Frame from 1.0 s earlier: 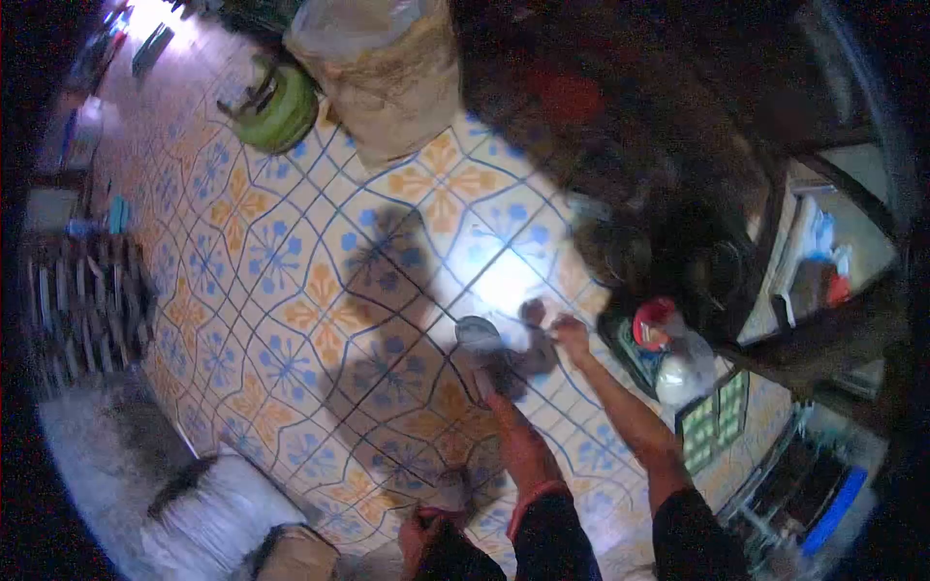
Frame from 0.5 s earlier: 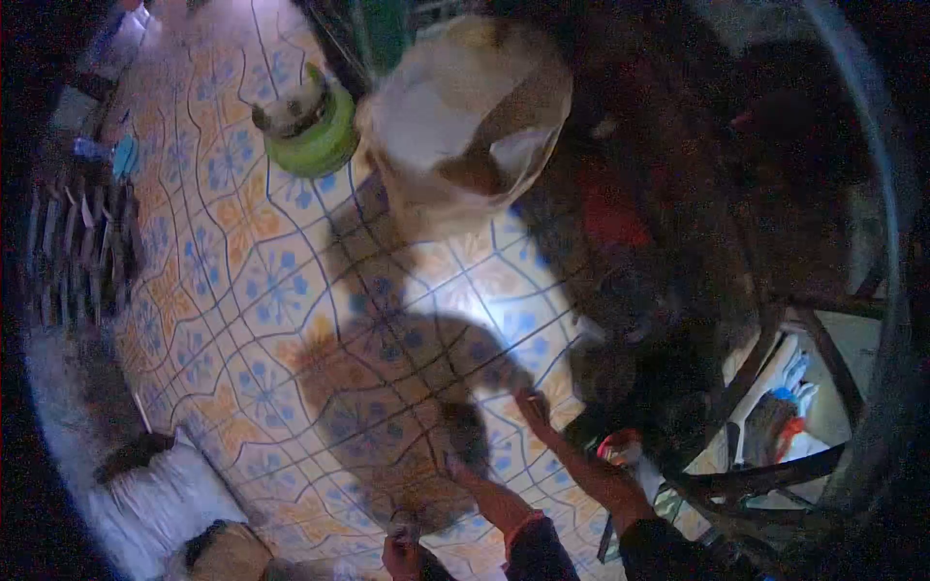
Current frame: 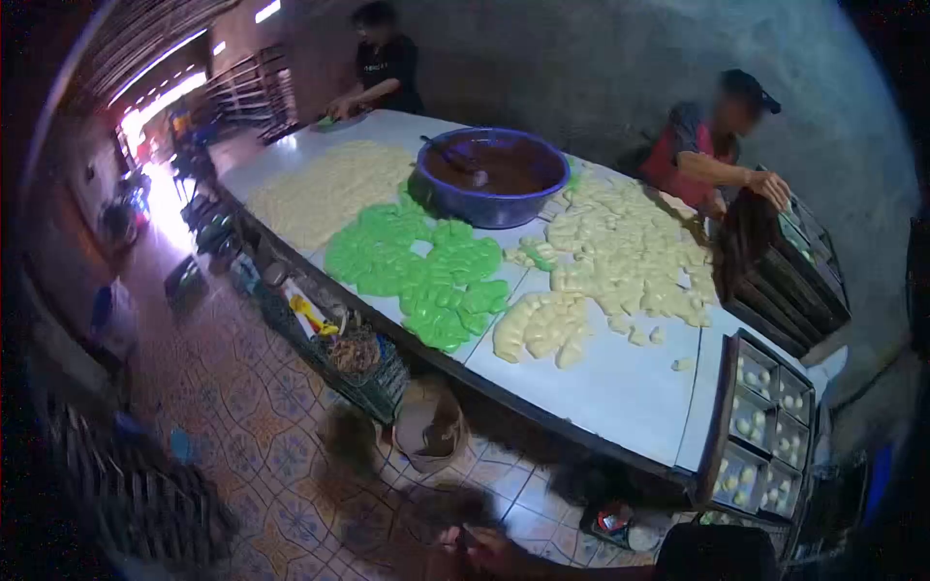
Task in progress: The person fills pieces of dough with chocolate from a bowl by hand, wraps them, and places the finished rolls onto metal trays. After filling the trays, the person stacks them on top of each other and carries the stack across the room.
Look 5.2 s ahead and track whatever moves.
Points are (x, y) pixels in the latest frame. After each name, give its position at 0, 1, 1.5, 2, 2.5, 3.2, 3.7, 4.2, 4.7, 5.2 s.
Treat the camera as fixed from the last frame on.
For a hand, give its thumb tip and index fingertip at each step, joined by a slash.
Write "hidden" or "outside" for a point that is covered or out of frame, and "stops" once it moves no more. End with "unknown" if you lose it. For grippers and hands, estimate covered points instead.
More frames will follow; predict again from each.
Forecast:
cream dough piece: hidden (603, 320) (593, 304) (583, 290) (619, 338) (618, 359) stops
green dough piece: hidden hidden hidden hidden hidden hidden (493, 287) (567, 328) (532, 323) (566, 265)
left hand: (455, 523)/(451, 513) (560, 274)/(600, 285) (523, 169)/(516, 201) (587, 264)/(585, 258) (622, 320)/(623, 325) (507, 290)/(512, 275) (486, 295)/(480, 264) (583, 296)/(593, 310) (539, 287)/(556, 302) (562, 265)/(560, 257)
right hand: (466, 546)/(454, 531) (597, 310)/(585, 293) (592, 265)/(582, 267) (605, 276)/(595, 277) (633, 318)/(634, 306) (624, 372)/(633, 351) (499, 282)/(499, 270) (599, 314)/(607, 295) (611, 375)/(613, 355) (571, 261)/(571, 255)

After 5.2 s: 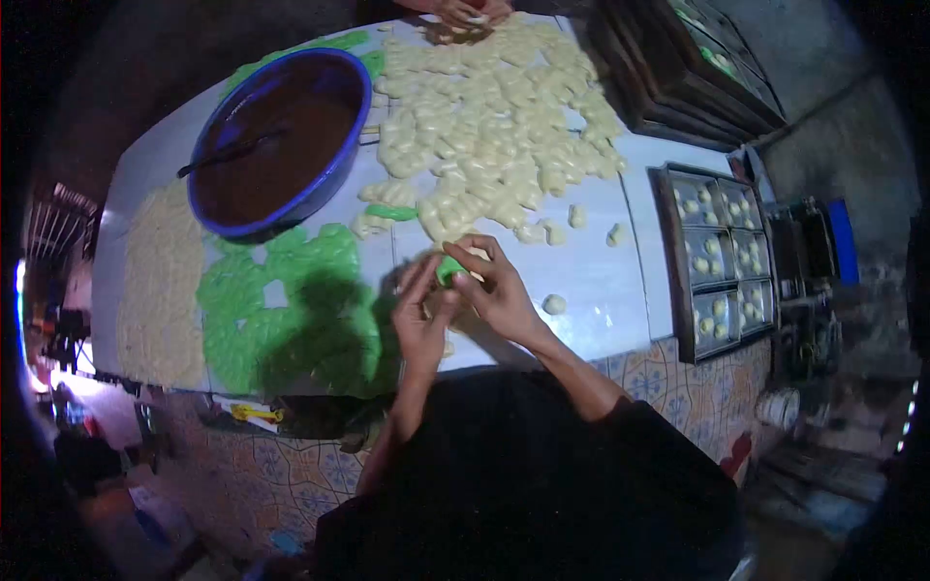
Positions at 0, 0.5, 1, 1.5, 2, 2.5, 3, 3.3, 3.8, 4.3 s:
green dough piece: (449, 270) (426, 232) (324, 173) (416, 207) (488, 281) (543, 333) (561, 289) stops
cream dough piece: (554, 232) (554, 232) (554, 232) (554, 232) (554, 232) (554, 232) (554, 232) (558, 245) (474, 254) (315, 137)
left hand: (446, 279)/(434, 254) (362, 251)/(400, 222) (321, 114)/(331, 156) (368, 165)/(394, 167) (489, 277)/(490, 269) (544, 337)/(542, 292) (487, 288)/(490, 280) (487, 289)/(491, 281) (465, 275)/(465, 261) (303, 111)/(311, 122)
right hand: (456, 273)/(448, 251) (402, 231)/(390, 205) (419, 204)/(425, 177) (435, 198)/(417, 202) (501, 274)/(495, 258) (557, 328)/(543, 307) (582, 285)/(569, 259) (559, 248)/(554, 233) (467, 260)/(452, 242) (452, 221)/(440, 186)

